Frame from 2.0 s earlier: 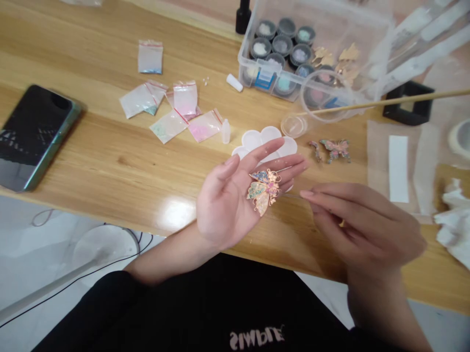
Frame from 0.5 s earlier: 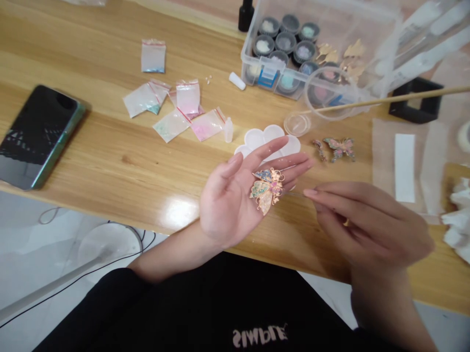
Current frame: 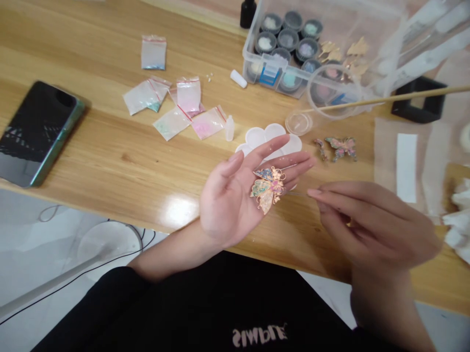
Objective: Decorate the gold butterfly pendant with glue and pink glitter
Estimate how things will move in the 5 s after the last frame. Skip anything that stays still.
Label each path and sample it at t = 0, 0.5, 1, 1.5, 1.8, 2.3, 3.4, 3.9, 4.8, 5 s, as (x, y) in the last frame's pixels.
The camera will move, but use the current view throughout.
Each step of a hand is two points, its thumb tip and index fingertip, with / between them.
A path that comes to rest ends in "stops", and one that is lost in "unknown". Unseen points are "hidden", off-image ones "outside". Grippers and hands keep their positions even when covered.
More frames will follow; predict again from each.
left hand: (243, 140)/(287, 132) (243, 140)/(285, 132) (243, 142)/(284, 133) (243, 141)/(288, 136) (244, 141)/(289, 135) (243, 143)/(291, 135) (255, 145)/(302, 148) stops
right hand: (321, 200)/(306, 190) (321, 200)/(305, 190) (321, 200)/(305, 189) (323, 199)/(309, 194) (324, 199)/(309, 192) (321, 200)/(308, 194) (323, 203)/(309, 200) (325, 202)/(308, 200) (321, 202)/(305, 197) (322, 202)/(305, 196)

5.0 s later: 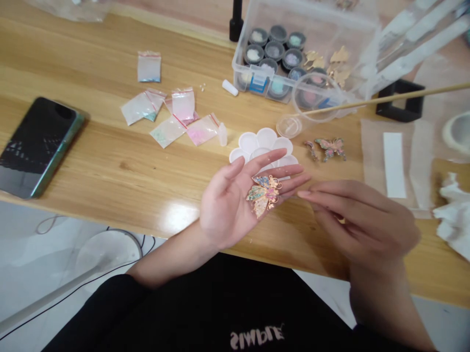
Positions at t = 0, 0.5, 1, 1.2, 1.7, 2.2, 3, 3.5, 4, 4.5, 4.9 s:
gold butterfly pendant with glitter: (264, 194) (265, 194) (264, 194) (262, 192) (260, 190) (245, 154) (245, 166) (244, 166) (247, 167) (250, 171) (251, 171)
metal tweezers: (295, 195) (296, 195) (299, 195) (362, 179) (362, 168) (317, 171) (314, 172) (313, 171) (319, 175) (289, 172) (288, 175)
left hand: (245, 150)/(290, 152) (245, 149)/(289, 153) (244, 150)/(288, 153) (243, 150)/(286, 153) (241, 144)/(287, 153) (235, 107)/(275, 127) (243, 122)/(276, 139) (243, 125)/(276, 137) (243, 125)/(280, 139) (244, 124)/(289, 139) (244, 124)/(290, 139)
right hand: (313, 201)/(294, 195) (313, 201)/(296, 198) (316, 201)/(304, 196) (356, 183)/(372, 168) (357, 168)/(353, 164) (320, 171)/(309, 169) (316, 172)/(306, 173) (319, 173)/(311, 173) (321, 175)/(314, 178) (297, 179)/(288, 177) (297, 179)/(287, 181)

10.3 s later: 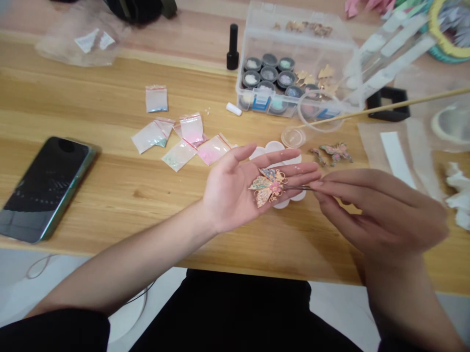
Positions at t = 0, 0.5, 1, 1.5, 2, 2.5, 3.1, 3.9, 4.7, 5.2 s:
gold butterfly pendant with glitter: (268, 186) (267, 187) (268, 187) (268, 187) (268, 187) (268, 188) (269, 188) (269, 188) (260, 181) (259, 180)
metal tweezers: (308, 188) (306, 189) (308, 189) (311, 189) (309, 189) (309, 190) (308, 191) (311, 190) (327, 175) (321, 176)
left hand: (259, 144)/(299, 153) (260, 144)/(299, 151) (261, 144)/(301, 151) (262, 144)/(302, 150) (261, 144)/(303, 150) (261, 144)/(303, 151) (260, 143)/(304, 152) (262, 146)/(303, 156) (254, 137)/(289, 153) (253, 137)/(286, 150)
right hand: (314, 187)/(313, 191) (312, 188)/(312, 193) (314, 186)/(313, 193) (316, 186)/(317, 193) (318, 188)/(315, 196) (321, 188)/(313, 198) (316, 190)/(315, 197) (318, 192)/(317, 197) (335, 176)/(329, 176) (331, 174)/(320, 177)

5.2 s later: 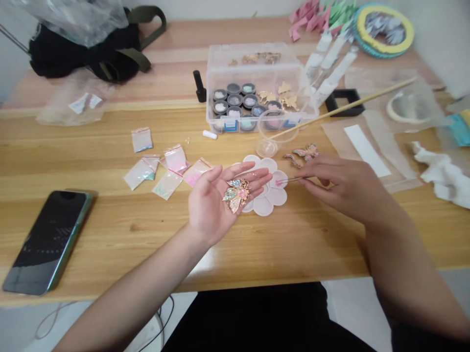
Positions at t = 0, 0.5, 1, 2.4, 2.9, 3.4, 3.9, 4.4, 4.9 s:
gold butterfly pendant with glitter: (237, 195) (237, 194) (236, 194) (245, 198) stops
metal tweezers: (296, 179) (295, 176) (295, 177) (275, 194) stops
left hand: (224, 159)/(255, 165) (224, 159)/(255, 164) (224, 160)/(252, 164) (230, 163)/(265, 160) (230, 164)/(266, 161) stops
right hand: (303, 176)/(295, 180) (301, 175)/(294, 178) (302, 176)/(297, 177) (281, 193)/(277, 196) (280, 195)/(275, 197) (281, 194)/(275, 198) (280, 195)/(273, 200) (281, 193)/(278, 197) (283, 194)/(278, 199)

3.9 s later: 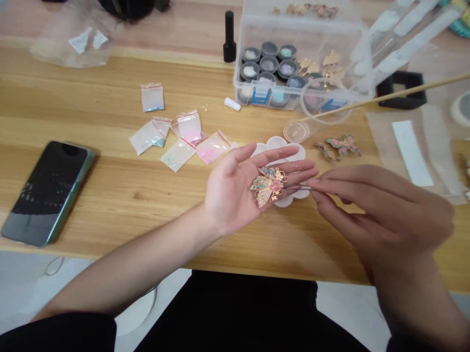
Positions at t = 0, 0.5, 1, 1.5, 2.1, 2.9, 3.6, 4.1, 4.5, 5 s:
metal tweezers: (307, 188) (308, 187) (307, 188) (332, 168) (326, 165) (325, 164) (324, 167) (331, 169) (311, 188) (307, 186)
left hand: (259, 140)/(299, 146) (260, 140)/(300, 147) (260, 141)/(300, 148) (251, 137)/(285, 142) (250, 136)/(285, 144) (252, 136)/(285, 144) (252, 137)/(279, 144) (252, 138)/(280, 143) (259, 141)/(297, 147) (262, 142)/(302, 146)
right hand: (312, 188)/(307, 192) (313, 185)/(313, 190) (315, 186)/(313, 192) (340, 169)/(336, 170) (336, 168)/(328, 167) (337, 167)/(329, 166) (338, 167)/(328, 168) (342, 169)/(332, 170) (323, 188)/(313, 193) (319, 189)/(311, 194)

